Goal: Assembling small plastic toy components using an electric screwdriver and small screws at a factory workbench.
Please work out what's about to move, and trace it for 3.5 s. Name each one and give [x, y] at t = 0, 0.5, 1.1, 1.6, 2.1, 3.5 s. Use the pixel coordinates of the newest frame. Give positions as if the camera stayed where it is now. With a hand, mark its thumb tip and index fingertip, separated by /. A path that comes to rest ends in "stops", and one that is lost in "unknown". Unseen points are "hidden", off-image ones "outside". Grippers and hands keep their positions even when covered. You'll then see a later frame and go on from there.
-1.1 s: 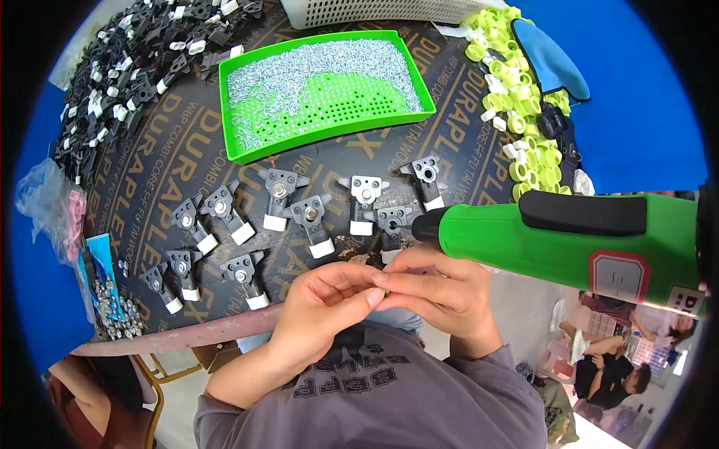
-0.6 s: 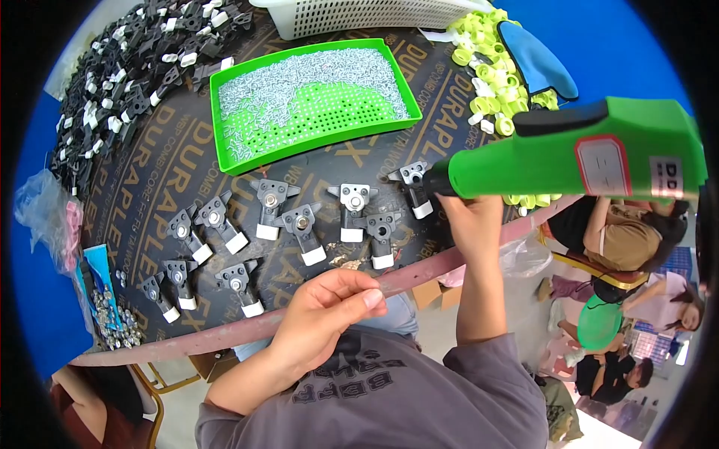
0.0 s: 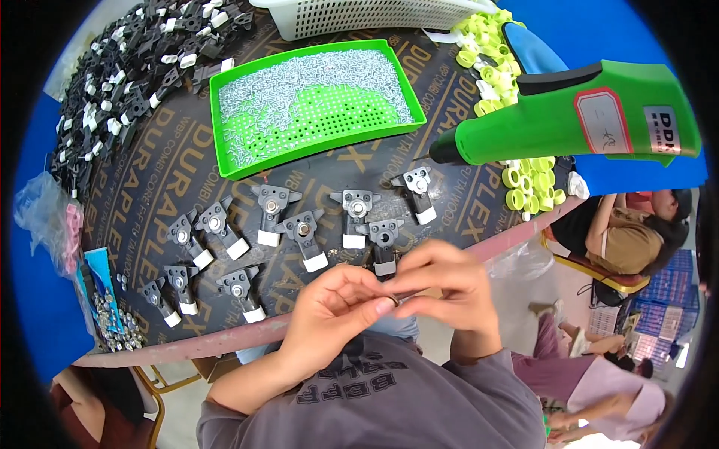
small round metal insert: [395, 300] [384, 235] [385, 239] [385, 239] hidden hidden
left hand: [381, 303]/[378, 285] [323, 278]/[326, 256] [320, 280]/[310, 235] [201, 286]/[184, 267] [269, 329]/[244, 293] [186, 316]/[164, 300]
right hand: [395, 311]/[392, 284] [382, 236]/[389, 233] [400, 243]/[399, 235] [408, 253]/[404, 244] [329, 256]/[321, 227] [340, 261]/[334, 253]

